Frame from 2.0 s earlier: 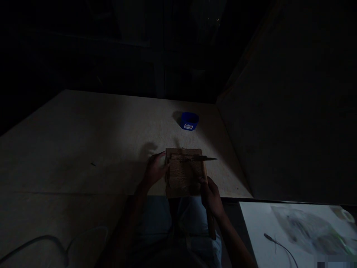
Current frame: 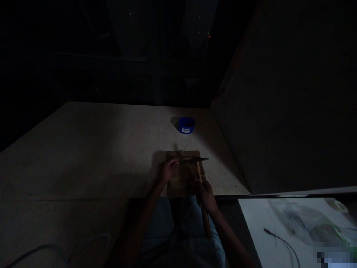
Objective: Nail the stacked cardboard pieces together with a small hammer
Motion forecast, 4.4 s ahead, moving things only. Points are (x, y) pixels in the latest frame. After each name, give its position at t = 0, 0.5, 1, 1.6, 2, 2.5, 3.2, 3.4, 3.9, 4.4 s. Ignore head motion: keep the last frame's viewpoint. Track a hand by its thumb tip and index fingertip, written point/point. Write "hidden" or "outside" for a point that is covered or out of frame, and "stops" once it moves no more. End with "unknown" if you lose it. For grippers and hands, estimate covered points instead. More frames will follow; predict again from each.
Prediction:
small hammer with wooden handle: (201, 182) (198, 180) (196, 177) (192, 174) (190, 175) (200, 179) (227, 206) (228, 203) (229, 209) (229, 208)
stack of brown cardboard pieces: (184, 174) (184, 174) (184, 174) (184, 174) (184, 174) (184, 174) (185, 174) (186, 173) (192, 170) (198, 168)
left hand: (177, 162)/(179, 161) (177, 163)/(179, 162) (177, 165)/(178, 161) (177, 166)/(178, 161) (177, 166)/(178, 161) (178, 165)/(179, 161) (172, 174)/(166, 169) (173, 174)/(167, 169) unknown

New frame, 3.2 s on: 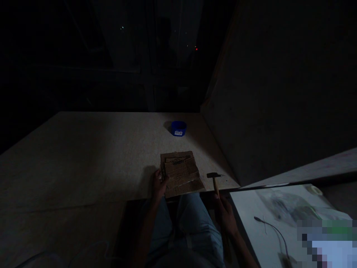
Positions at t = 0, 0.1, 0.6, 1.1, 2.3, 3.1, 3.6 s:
small hammer with wooden handle: (219, 197) (219, 195) (224, 202) (223, 200) (212, 176) (188, 161) (188, 162)
stack of brown cardboard pieces: (180, 173) (181, 172) (187, 169) (192, 166) (209, 159) stops
right hand: (216, 195)/(212, 198) (217, 193)/(212, 193) (219, 201)/(214, 197) (221, 199)/(215, 197) (212, 183)/(208, 175) (182, 162)/(182, 157) (186, 161)/(184, 159)

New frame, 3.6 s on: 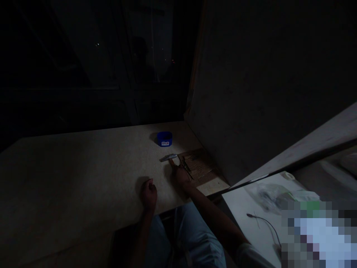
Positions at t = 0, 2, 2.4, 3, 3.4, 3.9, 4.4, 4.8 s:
stack of brown cardboard pieces: (199, 166) (199, 167) (197, 166) (192, 166) (159, 174) (98, 230) (76, 260) (75, 259)
left hand: (151, 185)/(153, 180) (191, 167)/(188, 169) unknown

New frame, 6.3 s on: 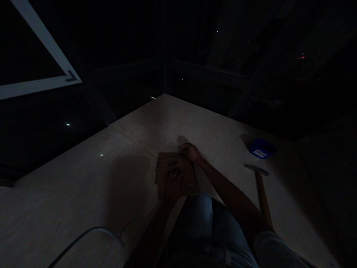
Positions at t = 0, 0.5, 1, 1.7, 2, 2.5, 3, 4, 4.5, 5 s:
right hand: (184, 151)/(180, 148) (185, 146)/(182, 146) (176, 163)/(173, 163) (178, 163)/(175, 163) (178, 163)/(176, 162) (177, 162)/(177, 162) (178, 165)/(175, 166) (177, 162)/(177, 164) (180, 151)/(178, 152) (181, 146)/(178, 146)

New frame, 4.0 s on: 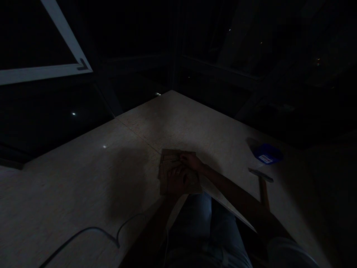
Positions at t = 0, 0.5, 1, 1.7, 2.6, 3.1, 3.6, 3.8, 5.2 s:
right hand: (181, 160)/(181, 162) (184, 149)/(182, 150) (186, 144)/(182, 144) (176, 162)/(173, 162) (186, 141)/(187, 143) (183, 148)/(180, 147) (173, 161)/(169, 162) (175, 158)/(173, 157) unknown

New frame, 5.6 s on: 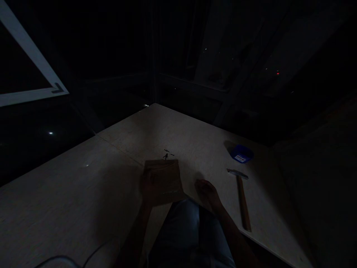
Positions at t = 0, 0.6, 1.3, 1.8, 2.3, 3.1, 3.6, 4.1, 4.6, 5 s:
small hammer with wooden handle: (242, 197) (242, 197) (242, 197) (242, 197) (242, 193) (241, 194) (242, 187) (186, 169) (182, 169) (182, 168)
stack of brown cardboard pieces: (163, 181) (163, 185) (211, 188) (218, 187) stops
left hand: (158, 176)/(159, 172) (146, 178)/(146, 182) (197, 178)/(197, 173) (204, 177)/(202, 171) (224, 200)/(226, 189) (217, 193)/(218, 187) (191, 181)/(190, 175) (170, 188)/(170, 183) (170, 191)/(172, 186) (170, 191)/(172, 187)
right hand: (200, 185)/(199, 181) (177, 179)/(176, 175) (230, 191)/(226, 189) (242, 200)/(242, 193) (240, 199)/(238, 194) (241, 200)/(241, 191) (239, 187)/(237, 187) (186, 168)/(185, 166) (180, 168)/(181, 167) (181, 169)/(182, 168)

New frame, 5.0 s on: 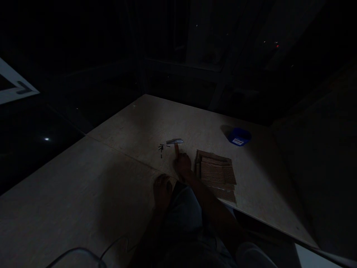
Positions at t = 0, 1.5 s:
small hammer with wooden handle: (178, 159) (254, 183)
left hand: (168, 183)/(170, 178) (167, 156)/(163, 153)
right hand: (177, 160)/(179, 158) (254, 183)/(253, 182)

